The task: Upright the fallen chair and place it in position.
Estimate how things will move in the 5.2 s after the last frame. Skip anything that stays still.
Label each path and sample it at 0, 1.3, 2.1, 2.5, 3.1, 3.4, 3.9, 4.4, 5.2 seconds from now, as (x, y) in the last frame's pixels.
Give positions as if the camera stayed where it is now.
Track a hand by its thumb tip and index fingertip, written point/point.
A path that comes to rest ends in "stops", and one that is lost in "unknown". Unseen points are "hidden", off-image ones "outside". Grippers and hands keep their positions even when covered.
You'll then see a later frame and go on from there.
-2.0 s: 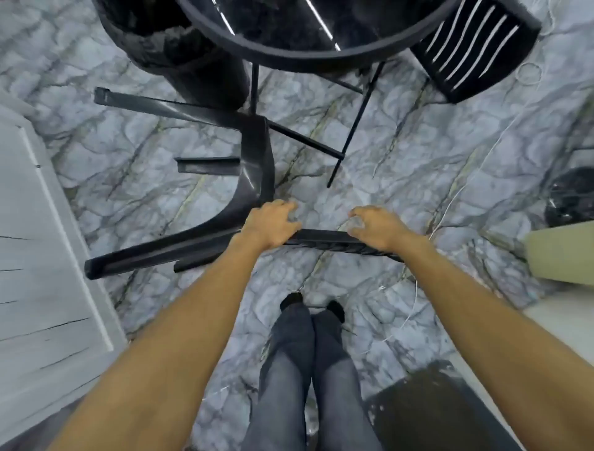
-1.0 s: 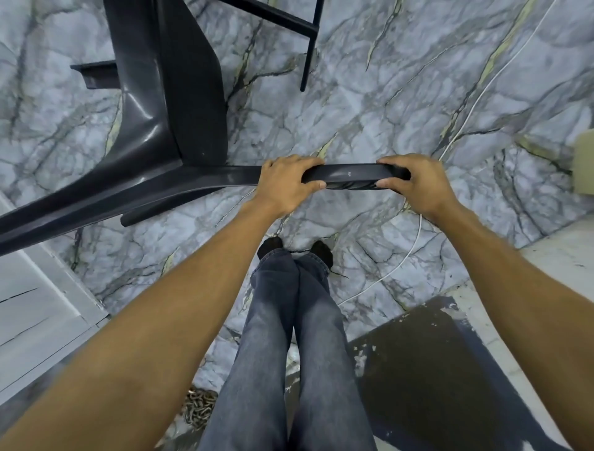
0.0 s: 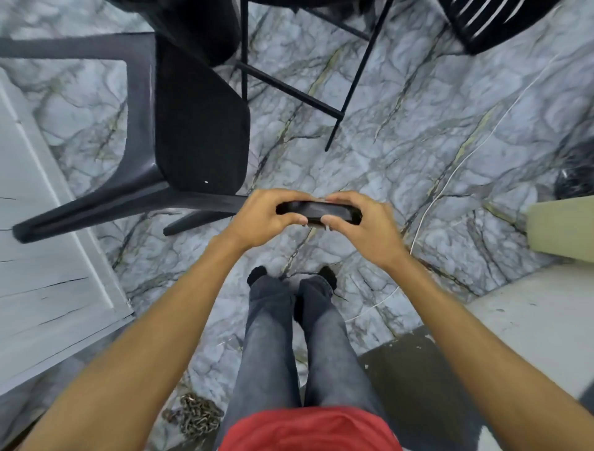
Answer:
black plastic chair: (190, 163) outside outside outside outside outside outside outside outside
left hand: (305, 219)/(314, 200) outside outside outside outside outside outside outside outside
right hand: (323, 217)/(324, 199) outside outside outside outside outside outside outside outside

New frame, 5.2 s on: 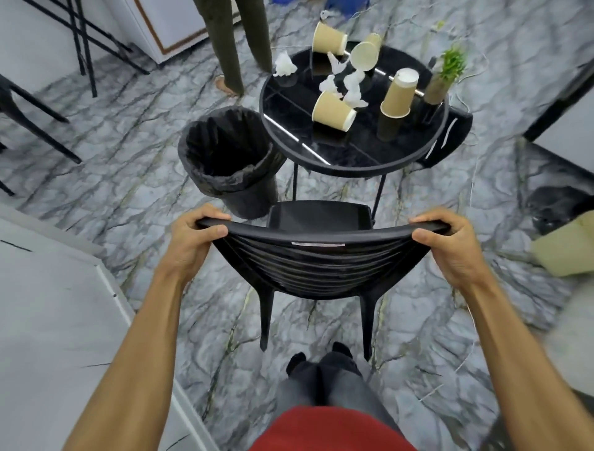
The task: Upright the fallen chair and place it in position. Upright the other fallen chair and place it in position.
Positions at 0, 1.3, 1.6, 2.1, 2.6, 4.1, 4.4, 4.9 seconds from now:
black plastic chair: (318, 251) (323, 250) (321, 262) (319, 272) (316, 260) stops
left hand: (229, 228)/(228, 218) (234, 223)/(237, 214) (227, 267)/(229, 252) (222, 306)/(227, 283) (285, 265)/(290, 248) (501, 240)/(495, 222) (512, 206)/(503, 193) (538, 150)/(528, 144)
right hand: (420, 232)/(416, 221) (408, 251)/(405, 238) (401, 302)/(398, 281) (395, 345)/(393, 318) (401, 296)/(397, 292) (563, 275)/(567, 259) (574, 234)/(574, 227) (592, 175)/(589, 172)

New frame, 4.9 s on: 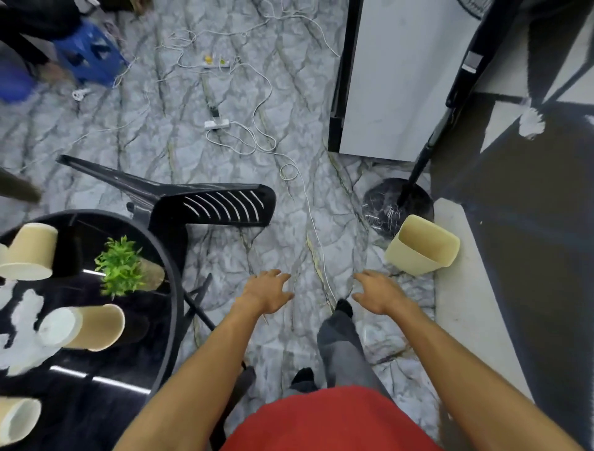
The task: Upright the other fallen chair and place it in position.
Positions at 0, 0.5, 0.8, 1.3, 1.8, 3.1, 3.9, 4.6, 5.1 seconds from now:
black plastic chair: (181, 206) (181, 206) (181, 206) (181, 206) (181, 206) (181, 206) (157, 205) (158, 204) (128, 187)
left hand: (292, 288)/(287, 269) (297, 197)/(287, 189) (288, 157)/(279, 154) (262, 115)/(253, 117) (235, 93)/(226, 101) (213, 124)/(215, 141) (239, 179)/(244, 192) (236, 179)/(240, 188) (205, 153)/(206, 160)
right hand: (354, 291)/(355, 274) (354, 186)/(350, 177) (341, 143)/(336, 139) (308, 95)/(304, 94) (267, 64)/(260, 67) (173, 114)/(170, 129) (216, 177)/(214, 190) (222, 179)/(223, 189) (185, 155)/(186, 166)

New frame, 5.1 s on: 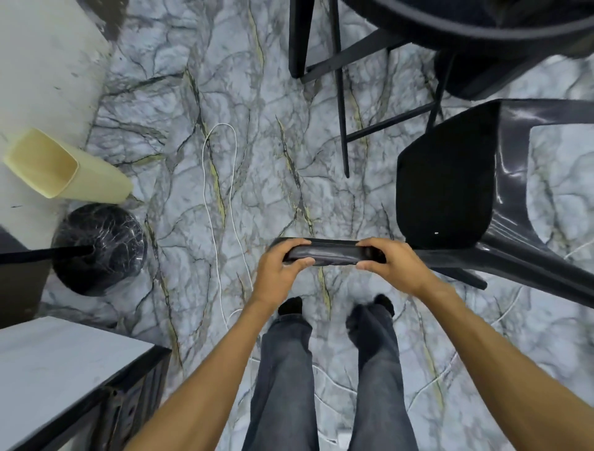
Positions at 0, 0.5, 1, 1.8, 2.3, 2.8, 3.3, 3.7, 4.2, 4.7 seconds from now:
black plastic chair: (459, 219) (531, 215) (556, 217) outside outside outside outside outside outside outside
left hand: (311, 259)/(309, 243) (421, 279)/(418, 256) (441, 295)/(444, 272) outside outside outside outside outside outside unknown
right hand: (355, 264)/(355, 247) (445, 288)/(432, 262) (541, 290)/(524, 265) outside outside unknown

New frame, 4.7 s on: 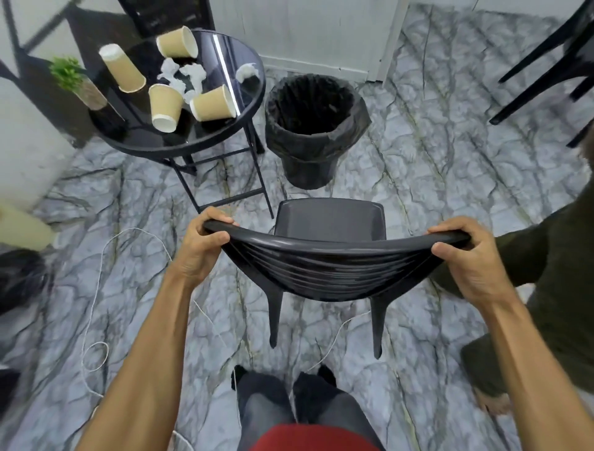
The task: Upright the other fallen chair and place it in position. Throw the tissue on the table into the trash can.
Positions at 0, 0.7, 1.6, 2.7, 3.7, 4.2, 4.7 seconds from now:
black plastic chair: (329, 251) (216, 245) (202, 222) (201, 233) (208, 238) stops
left hand: (233, 232)/(231, 221) (60, 257)/(65, 248) (77, 225)/(74, 220) (85, 255)/(96, 246) (213, 199)/(208, 187) (243, 151)/(236, 137) (224, 102)/(214, 92)
right hand: (431, 250)/(436, 232) (246, 205)/(257, 194) (245, 184)/(238, 172) (236, 210)/(247, 201) (278, 180)/(275, 167) (291, 141)/(287, 129) (265, 93)/(259, 84)

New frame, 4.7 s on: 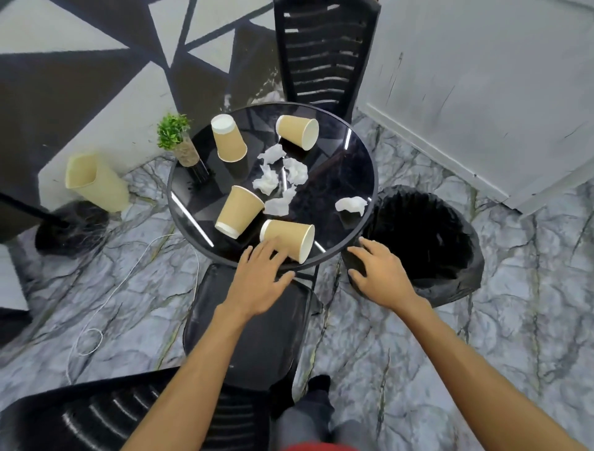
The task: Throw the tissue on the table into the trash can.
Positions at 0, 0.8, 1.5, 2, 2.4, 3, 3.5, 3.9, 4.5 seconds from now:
crumpled white tissue: (278, 204) (278, 204) (290, 203) (269, 172) (272, 178) (248, 163) (248, 168) (273, 154) (396, 151)
crumpled white tissue: (351, 206) (351, 206) (332, 185) (293, 172) (294, 168) (264, 155) (270, 160) (300, 144) (428, 154)
left hand: (291, 269)/(289, 244) (303, 201)/(295, 180) (284, 198)/(290, 193) (279, 180)/(270, 162) (271, 181)/(273, 171) (252, 167)/(246, 152) (252, 172)/(247, 158) (277, 160)/(274, 145) (398, 159)/(402, 145)
right hand: (350, 270)/(351, 247) (348, 210)/(336, 194) (339, 193)/(328, 189) (295, 179)/(285, 163) (298, 175)/(292, 173) (267, 165)/(257, 152) (274, 167)/(264, 159) (298, 152)/(294, 140) (421, 160)/(426, 148)

